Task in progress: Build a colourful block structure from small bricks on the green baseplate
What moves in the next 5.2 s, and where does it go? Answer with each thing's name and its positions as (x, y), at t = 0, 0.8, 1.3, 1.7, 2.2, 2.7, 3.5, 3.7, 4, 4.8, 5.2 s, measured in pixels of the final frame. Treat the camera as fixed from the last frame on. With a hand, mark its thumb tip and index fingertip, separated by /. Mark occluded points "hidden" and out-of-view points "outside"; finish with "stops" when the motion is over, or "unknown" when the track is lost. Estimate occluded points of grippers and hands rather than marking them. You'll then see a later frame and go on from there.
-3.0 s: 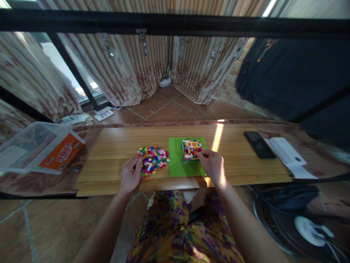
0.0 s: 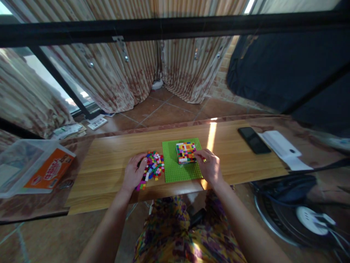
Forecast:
small green brick: hidden hidden hidden hidden (161, 166) (200, 156) (199, 152) (197, 152) (197, 152) hidden hidden
left hand: (146, 159)/(148, 156) (145, 159)/(148, 156) (139, 158)/(146, 156) stops
right hand: (197, 154)/(193, 156) (199, 157)/(192, 157) (183, 166)/(178, 164) (158, 165)/(154, 161) (163, 166)/(161, 166) (201, 158)/(200, 157) (198, 154)/(198, 153) (197, 152)/(197, 152) (196, 152)/(196, 152) (175, 169)/(170, 168) (164, 171)/(164, 170)

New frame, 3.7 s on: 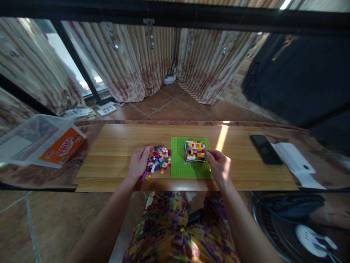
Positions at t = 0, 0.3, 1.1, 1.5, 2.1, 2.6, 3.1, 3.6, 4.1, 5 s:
small red brick: hidden hidden hidden hidden (186, 163) (209, 156) (202, 155) (204, 153) hidden hidden
right hand: (207, 152)/(206, 151) (206, 151)/(205, 152) (182, 165)/(178, 163) (170, 165)/(170, 164) (188, 165)/(185, 162) (207, 158)/(207, 156) (204, 156)/(201, 156) (204, 154)/(204, 152) (203, 154)/(203, 151) (171, 163)/(169, 165)

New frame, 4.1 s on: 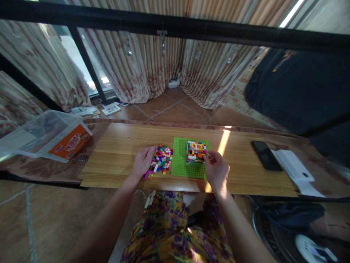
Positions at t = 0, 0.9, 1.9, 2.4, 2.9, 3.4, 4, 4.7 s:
right hand: (206, 156)/(205, 153) (174, 163)/(171, 165) (207, 156)/(203, 156) (206, 156)/(202, 157) (207, 152)/(208, 161) (206, 153)/(206, 161) (206, 153)/(206, 160) (203, 154)/(207, 160)

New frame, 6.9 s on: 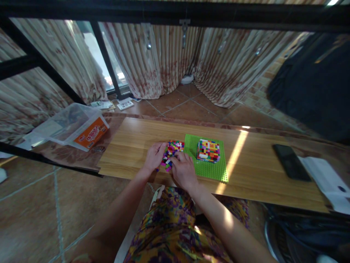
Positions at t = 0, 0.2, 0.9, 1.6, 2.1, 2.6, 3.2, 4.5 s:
small white brick: hidden hidden hidden (172, 152) (173, 152) (174, 153) (173, 154) (214, 156)
left hand: (165, 144)/(169, 146) (165, 144)/(170, 146) (168, 148)/(171, 147) (171, 151)/(172, 152) stops
right hand: (173, 164)/(169, 159) (173, 163)/(169, 159) (173, 160)/(172, 160) (174, 154)/(173, 153) (175, 151)/(171, 154) (177, 150)/(174, 153) (176, 154)/(172, 155) (216, 155)/(217, 157)

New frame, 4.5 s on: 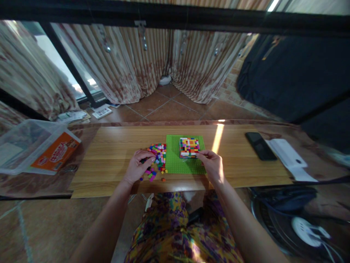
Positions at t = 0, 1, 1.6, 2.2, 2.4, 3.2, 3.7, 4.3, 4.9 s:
small orange brick: (163, 180) (163, 180) (163, 178) (199, 152) (199, 152) (199, 152) hidden hidden hidden
right hand: (197, 153)/(199, 155) (187, 167)/(187, 167) (168, 178)/(165, 179) (202, 154)/(198, 153) (202, 154)/(200, 152) (200, 154)/(200, 151) (200, 150)/(200, 150) (200, 149)/(198, 149) (190, 147)/(194, 143)

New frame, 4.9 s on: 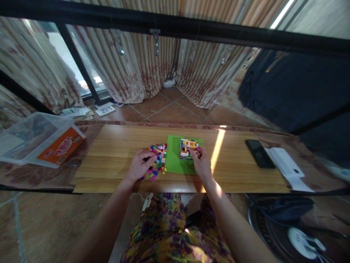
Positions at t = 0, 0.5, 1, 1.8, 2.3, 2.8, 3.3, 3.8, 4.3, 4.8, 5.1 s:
green baseplate with colourful block structure: (186, 155) (187, 156) (200, 155) (194, 152) (210, 160) (199, 169) (194, 165) stops
small yellow brick: hidden (169, 171) (169, 171) (169, 171) (169, 171) (169, 171) (169, 171) (180, 158) (186, 148) stops
right hand: (192, 150)/(196, 146) (181, 150)/(197, 139) (196, 148)/(211, 141) (191, 144)/(206, 138) (211, 156)/(216, 144) (203, 170)/(192, 153) (172, 171)/(170, 169) (180, 159)/(177, 159) (189, 147)/(184, 147) (187, 148)/(182, 150) (187, 149)/(182, 150)

